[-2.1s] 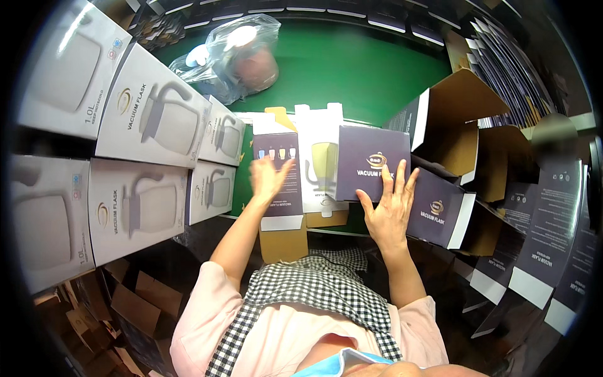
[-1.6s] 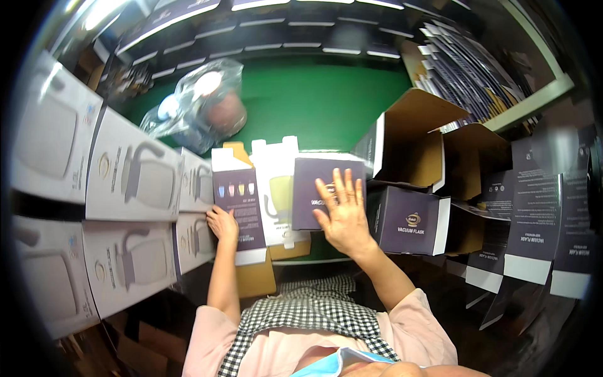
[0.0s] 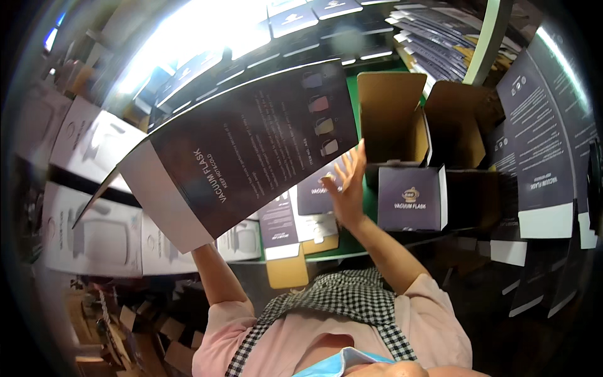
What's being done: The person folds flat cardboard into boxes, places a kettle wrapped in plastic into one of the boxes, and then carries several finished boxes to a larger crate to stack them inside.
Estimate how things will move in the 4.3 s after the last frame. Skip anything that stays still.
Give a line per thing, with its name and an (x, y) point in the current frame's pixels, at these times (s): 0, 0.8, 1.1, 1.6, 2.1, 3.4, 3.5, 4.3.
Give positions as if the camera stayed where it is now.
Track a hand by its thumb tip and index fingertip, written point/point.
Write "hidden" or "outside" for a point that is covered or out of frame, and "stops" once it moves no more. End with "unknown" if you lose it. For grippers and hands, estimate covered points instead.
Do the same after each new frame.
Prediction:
purple vacuum flask box: (247, 151) (227, 234) (257, 270) (349, 243) (359, 251) (372, 295) (372, 295) (367, 264)
blue kettle in plastic bag: (211, 154) (211, 154) (211, 154) (211, 154) (214, 139) (310, 255) (309, 254) (320, 243)
left hand: (195, 182)/(180, 175) (178, 287)/(177, 282) (211, 300)/(207, 274) (246, 179)/(247, 174) (220, 140)/(211, 147) (276, 239)/(268, 240) (276, 239)/(267, 241) (297, 246)/(285, 250)
right hand: (319, 182)/(357, 142) (300, 248)/(305, 222) (320, 276)/(326, 245) (381, 250)/(374, 241) (381, 254)/(377, 247) (336, 255)/(321, 258) (335, 255)/(322, 258) (342, 289)/(361, 282)

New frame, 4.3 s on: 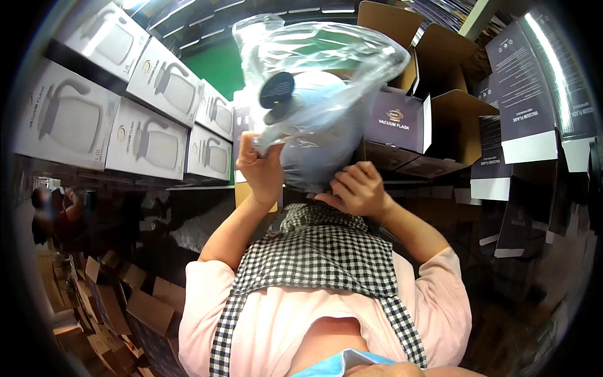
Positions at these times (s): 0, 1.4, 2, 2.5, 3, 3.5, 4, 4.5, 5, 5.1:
purple vacuum flask box: (352, 162) (318, 123) (309, 127) (296, 163) (304, 162) (305, 167) (305, 155) (305, 161) (311, 153) (312, 149)
blue kettle in plastic bag: (306, 127) (336, 152) (325, 147) (288, 178) hidden hidden hidden hidden hidden hidden
left hand: (279, 136)/(267, 137) (316, 147)/(318, 121) (306, 136)/(302, 128) (283, 165)/(267, 140) (324, 182)/(310, 148) (270, 176)/(282, 162) (294, 193)/(289, 158) (292, 195)/(287, 174) (299, 178)/(282, 151) (307, 180)/(287, 151)
right hand: (322, 193)/(342, 187) (358, 116)/(343, 110) (339, 108)/(317, 111) (305, 156)/(292, 153) (319, 169)/(311, 139) (344, 190)/(340, 165) (335, 187)/(327, 156) (327, 207)/(319, 168) (342, 166)/(350, 139) (350, 161)/(357, 133)

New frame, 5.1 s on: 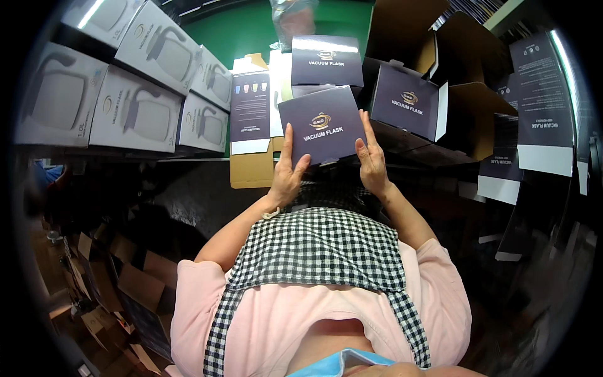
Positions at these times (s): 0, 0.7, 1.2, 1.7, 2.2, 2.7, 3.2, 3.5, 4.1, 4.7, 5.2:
purple vacuum flask box: (321, 126) (333, 135) (336, 133) (334, 134) (341, 126) (341, 126) (341, 126) (341, 126) (341, 126) (341, 126) (338, 154)
purple vacuum flask box: (405, 104) (405, 104) (405, 104) (405, 104) (405, 104) (408, 112) (411, 112) (428, 107) outside (324, 5) (324, 30)
left hand: (310, 158)/(290, 125) (335, 171)/(337, 162) (318, 128)/(289, 102) (305, 127)/(302, 123) (288, 101)/(273, 87) (403, 105)/(390, 67) (403, 107)/(388, 77) (421, 93)/(405, 64) outside outside (327, 4)/(322, 1)
right hand: (359, 142)/(369, 113) (343, 179)/(345, 180) (338, 173)/(335, 164) (351, 161)/(379, 143) (365, 167)/(381, 154) (410, 148)/(424, 153) (413, 144)/(414, 141) (418, 161)/(435, 157) outside (342, 14)/(356, 24) (379, 192)/(362, 195)

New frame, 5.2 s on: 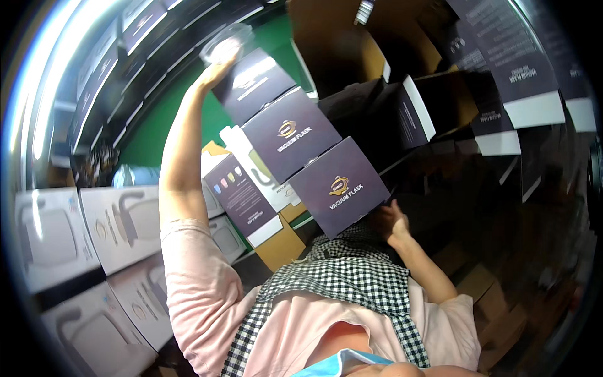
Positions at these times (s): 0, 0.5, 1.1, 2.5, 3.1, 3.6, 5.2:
purple vacuum flask box: (290, 134) (306, 176) (347, 228) (478, 288) (495, 289) (481, 318) (439, 366)
purple vacuum flask box: (339, 187) (350, 219) (387, 232) (450, 318) (473, 312) (465, 331) outside
purple vacuum flask box: (253, 85) (249, 124) (281, 212) (505, 258) (514, 271) (498, 309) (450, 363)
left hand: (238, 57)/(230, 54) (201, 101)/(215, 107) (209, 240)/(217, 227) (505, 202)/(497, 200) (532, 247)/(528, 245) (517, 302)/(513, 300) (496, 248)/(490, 240)
right hand: (394, 199)/(380, 207) (387, 204)/(360, 197) (422, 238)/(406, 237) (442, 331)/(445, 320) (447, 317)/(456, 310) (435, 327)/(442, 322) (477, 303)/(478, 303)

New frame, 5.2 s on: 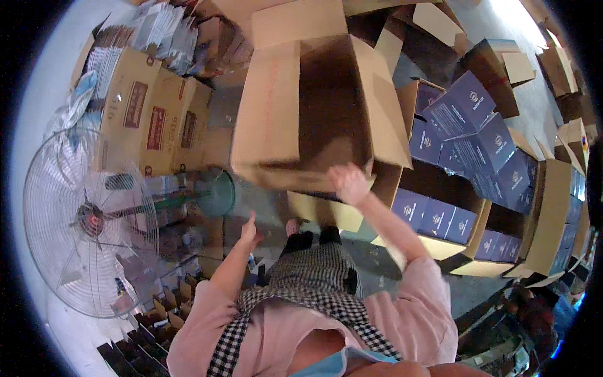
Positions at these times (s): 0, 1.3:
large brown cardboard carton: (320, 111) outside
left hand: (252, 213)/(255, 221) outside

